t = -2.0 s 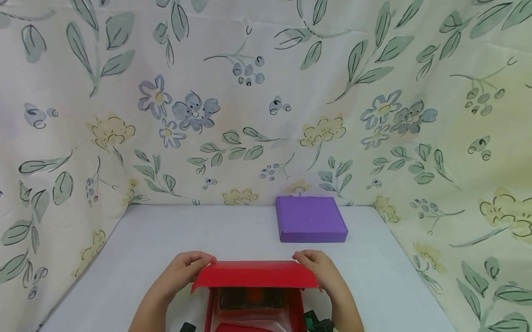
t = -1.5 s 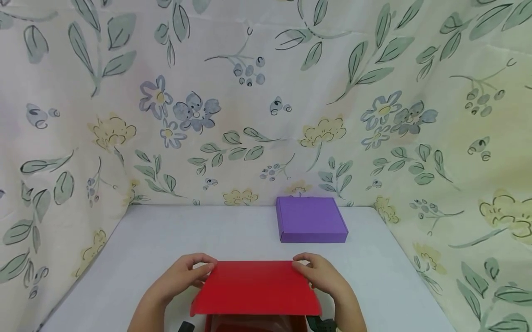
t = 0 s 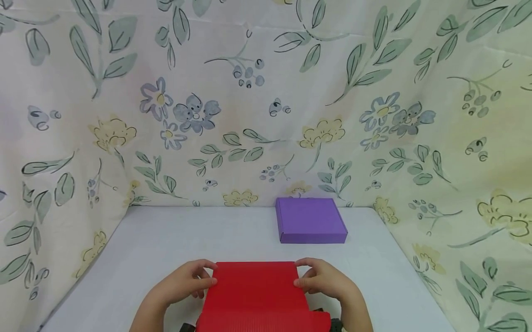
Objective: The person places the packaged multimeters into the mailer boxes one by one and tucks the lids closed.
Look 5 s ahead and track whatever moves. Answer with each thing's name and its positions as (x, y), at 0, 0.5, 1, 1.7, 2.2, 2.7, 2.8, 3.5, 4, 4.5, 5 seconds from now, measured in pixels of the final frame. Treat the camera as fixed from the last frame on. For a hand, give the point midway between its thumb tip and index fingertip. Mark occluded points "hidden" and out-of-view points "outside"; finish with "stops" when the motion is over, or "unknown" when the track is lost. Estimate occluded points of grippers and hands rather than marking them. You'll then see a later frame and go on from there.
red mailer box: (256, 293) (255, 293) (254, 291) (253, 276) (253, 277) (253, 277) (253, 277) (253, 279) (253, 277) (252, 271) (253, 270)
left hand: (215, 278) (215, 282) (214, 281) (213, 269) (213, 271) (213, 270) (213, 271) (209, 289) (209, 293) (207, 293) (208, 299)
right hand: (294, 277) (294, 279) (294, 277) (292, 269) (293, 273) (298, 282) (297, 282) (295, 287) (294, 284) (297, 292) (297, 300)

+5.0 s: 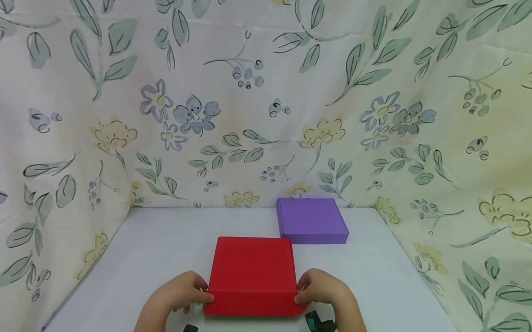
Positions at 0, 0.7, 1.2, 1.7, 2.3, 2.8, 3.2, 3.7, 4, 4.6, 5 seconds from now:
right hand: (298, 301) (297, 300) (295, 301) (295, 302) (295, 302) (297, 296) (288, 296) stops

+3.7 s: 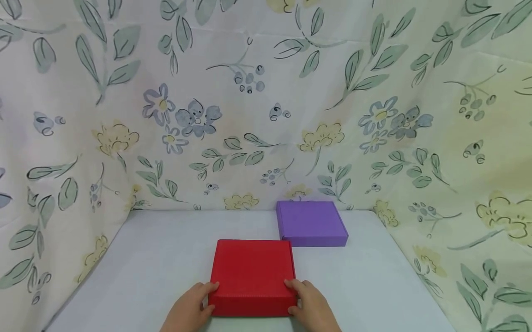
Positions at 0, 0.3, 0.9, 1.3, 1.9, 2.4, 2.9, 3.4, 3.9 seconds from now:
red mailer box: (254, 275) (253, 273) (253, 272) (253, 272) (243, 271) (236, 256) (241, 237) (246, 228) (246, 229)
left hand: (216, 302) (217, 302) (217, 300) (218, 301) (209, 304) (203, 289) (211, 264) (218, 252) (219, 232)
right hand: (286, 300) (286, 298) (286, 296) (287, 296) (274, 292) (266, 275) (269, 252) (273, 242) (273, 231)

